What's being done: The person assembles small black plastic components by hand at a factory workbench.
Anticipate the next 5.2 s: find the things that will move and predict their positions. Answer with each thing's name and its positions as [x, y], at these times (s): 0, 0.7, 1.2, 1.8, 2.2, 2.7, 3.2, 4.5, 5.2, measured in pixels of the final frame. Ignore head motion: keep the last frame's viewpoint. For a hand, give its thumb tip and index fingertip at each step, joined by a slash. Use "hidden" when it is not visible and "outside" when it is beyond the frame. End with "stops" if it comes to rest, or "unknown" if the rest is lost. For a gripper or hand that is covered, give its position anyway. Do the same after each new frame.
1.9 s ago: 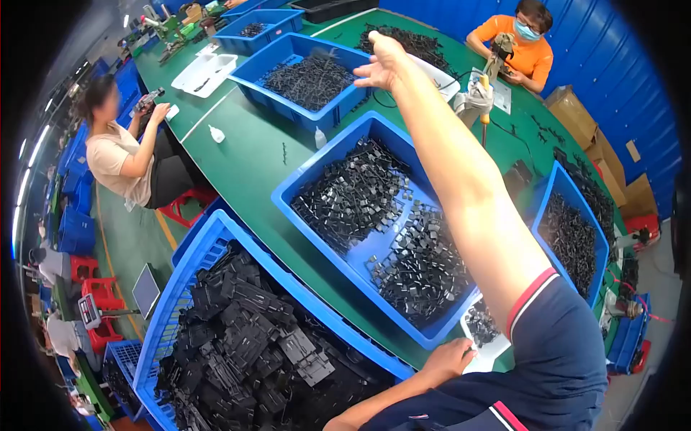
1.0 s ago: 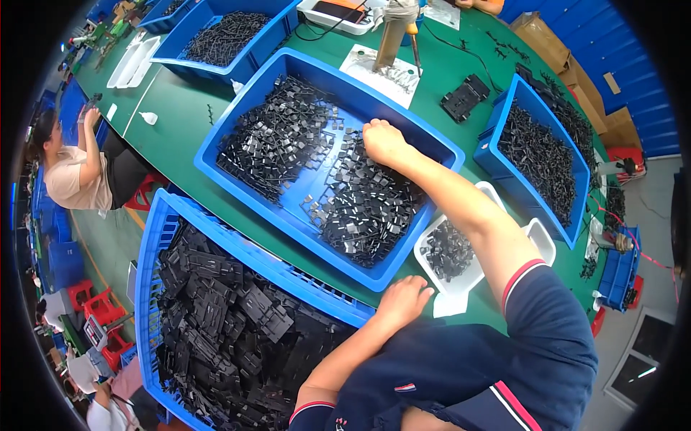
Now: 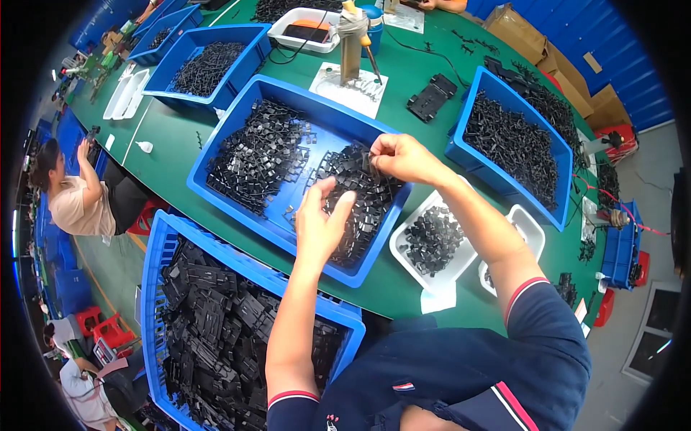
first bunch of black plastic sprues with square tabs: [374, 159] [366, 206] [374, 219] [371, 237] [372, 147] [363, 154] [347, 186] [379, 178] [352, 199]
left hand: [348, 195]/[335, 183] [352, 198]/[352, 196] [361, 214]/[346, 191] [374, 243]/[372, 248] [311, 187]/[304, 184] [313, 193]/[306, 189] [356, 202]/[344, 194] [292, 224]/[293, 223] [337, 203]/[332, 198]
right hand: [376, 164]/[375, 161] [377, 203]/[375, 204] [386, 218]/[387, 218] [384, 249]/[377, 238] [382, 151]/[374, 148] [375, 152]/[369, 151] [352, 190]/[351, 179] [381, 174]/[375, 175] [360, 196]/[359, 188]

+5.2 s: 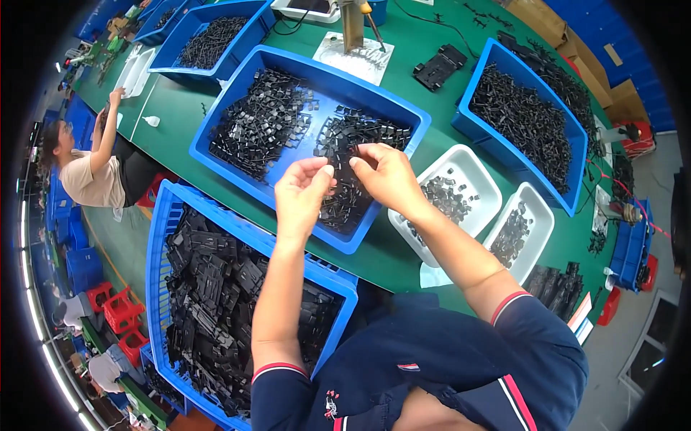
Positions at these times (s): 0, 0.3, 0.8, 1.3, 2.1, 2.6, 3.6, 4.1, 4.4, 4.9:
first bunch of black plastic sprues with square tabs: [348, 164] [361, 170] [367, 179] [360, 210] [369, 214] [385, 255] [505, 257] [508, 253] [507, 262] [511, 257]
left hand: [330, 167]/[326, 162] [341, 171]/[336, 163] [356, 192]/[356, 173] [365, 219]/[355, 203] [368, 217]/[370, 221] [386, 264]/[380, 273] [459, 258]/[464, 263] [511, 255]/[497, 263] [517, 260]/[497, 274] [518, 258]/[507, 259]
right hand: [355, 161]/[355, 154] [373, 161]/[375, 152] [367, 183]/[357, 177] [373, 220]/[367, 197] [374, 225]/[368, 199] [388, 288]/[392, 265] [514, 242]/[491, 248] [518, 239]/[497, 237] [512, 246]/[492, 245] [526, 218]/[518, 236]

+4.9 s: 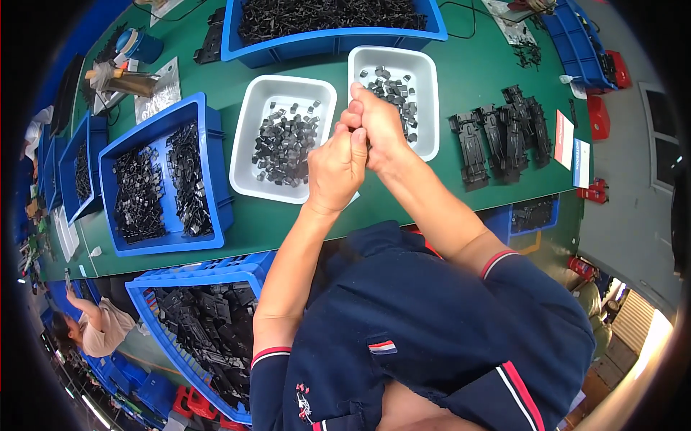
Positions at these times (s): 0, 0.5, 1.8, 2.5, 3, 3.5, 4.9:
first bunch of black plastic sprues with square tabs: [364, 137] [388, 102] hidden hidden hidden hidden hidden
small black plastic tab: [404, 193] [404, 193] [404, 193] [406, 192] [412, 163] [419, 127] hidden
left hand: [363, 133]/[355, 144] [347, 109]/[358, 120] [385, 128]/[380, 131] [384, 115]/[378, 114] [331, 174]/[331, 171] [251, 207]/[254, 209] [156, 196]/[153, 198]
right hand: [356, 84]/[359, 108] [392, 56]/[390, 71] [427, 117]/[429, 131] [402, 196]/[405, 188] [410, 196]/[413, 187] [417, 126]/[415, 119] [131, 160]/[136, 158]

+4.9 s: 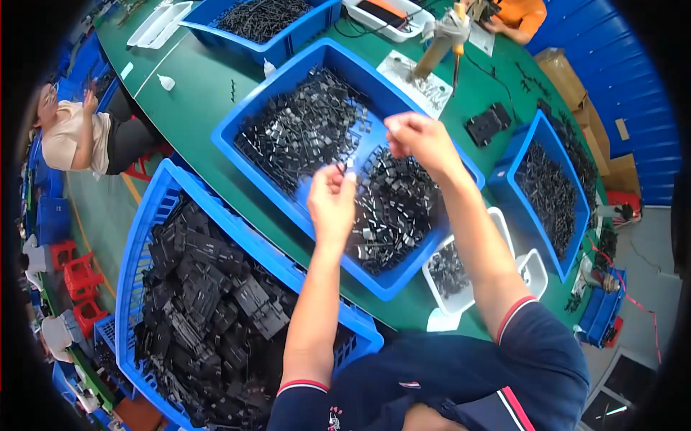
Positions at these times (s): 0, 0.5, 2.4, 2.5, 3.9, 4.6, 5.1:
second bunch of black plastic sprues with square tabs: [345, 166] [412, 218] [408, 138] [407, 136] [438, 189] [427, 194] [423, 184]
left hand: [352, 176]/[341, 169] [400, 218]/[404, 212] [367, 206]/[364, 201] [367, 196]/[363, 191] [435, 201]/[429, 184] [423, 206]/[422, 189] [425, 212]/[414, 191]
right hand: [390, 125]/[387, 127] [410, 225]/[410, 221] [416, 143]/[418, 139] [414, 143]/[417, 140] [436, 192]/[435, 189] [431, 192]/[425, 191] [431, 184]/[430, 185]

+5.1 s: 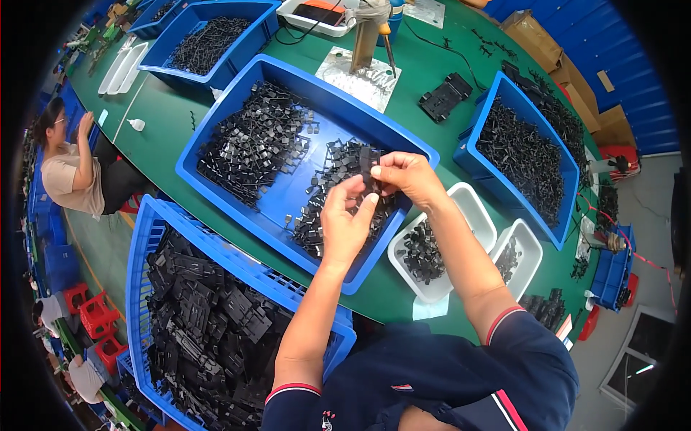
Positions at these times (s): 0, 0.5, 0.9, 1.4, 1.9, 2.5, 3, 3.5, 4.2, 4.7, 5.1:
second bunch of black plastic sprues with square tabs: [368, 170] [368, 163] [349, 126] [334, 150] [335, 144] [353, 174] [365, 193] [382, 227] [418, 273] [420, 307] [429, 326]
left hand: [374, 199]/[360, 179] [371, 197]/[365, 184] [338, 205]/[330, 198] [345, 211]/[333, 201] [345, 210]/[334, 200] [342, 188]/[343, 178] [359, 210]/[352, 193] [371, 237]/[349, 206] [422, 288]/[396, 236] [423, 310]/[414, 318] [436, 331]/[420, 342]
right hand: [376, 168]/[378, 170] [377, 159]/[377, 160] [359, 131]/[360, 123] [339, 151]/[344, 148] [340, 148]/[343, 135] [365, 170]/[360, 157] [376, 192]/[371, 179] [400, 229]/[387, 218] [433, 277]/[421, 260] [433, 318]/[435, 302] [428, 361]/[415, 328]

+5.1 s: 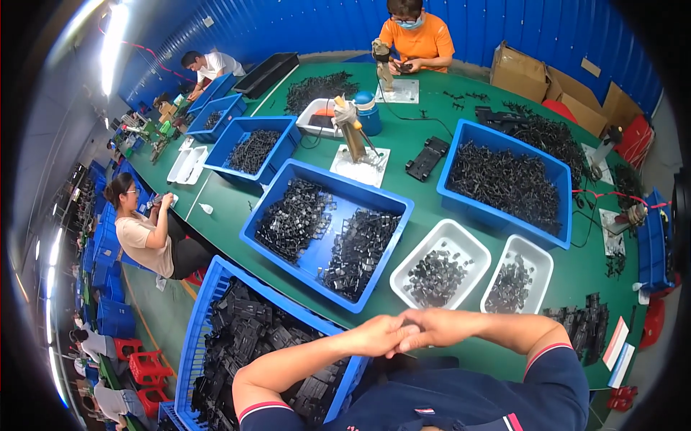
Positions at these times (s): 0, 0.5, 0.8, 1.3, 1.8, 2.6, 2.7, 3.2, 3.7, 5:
second bunch of black plastic sprues with square tabs: [408, 323] [436, 272] [452, 236] [431, 288] [509, 234] [429, 265] [429, 263] [444, 259] [458, 255] [554, 261]
left hand: [416, 328]/[408, 343] [402, 405]/[382, 407] [367, 280]/[380, 286] [425, 281]/[423, 309] [303, 307]/[312, 334] [433, 262]/[431, 269] [433, 265]/[431, 268] [449, 268]/[441, 278] [440, 248]/[443, 264] [501, 275]/[497, 283]
right hand: [404, 348]/[399, 328] [460, 379]/[461, 371] [451, 235]/[456, 259] [422, 301]/[428, 311] [496, 209]/[502, 235] [415, 245]/[401, 255] [414, 246]/[401, 253] [451, 216]/[453, 236] [464, 203]/[466, 227] [563, 244]/[556, 248]

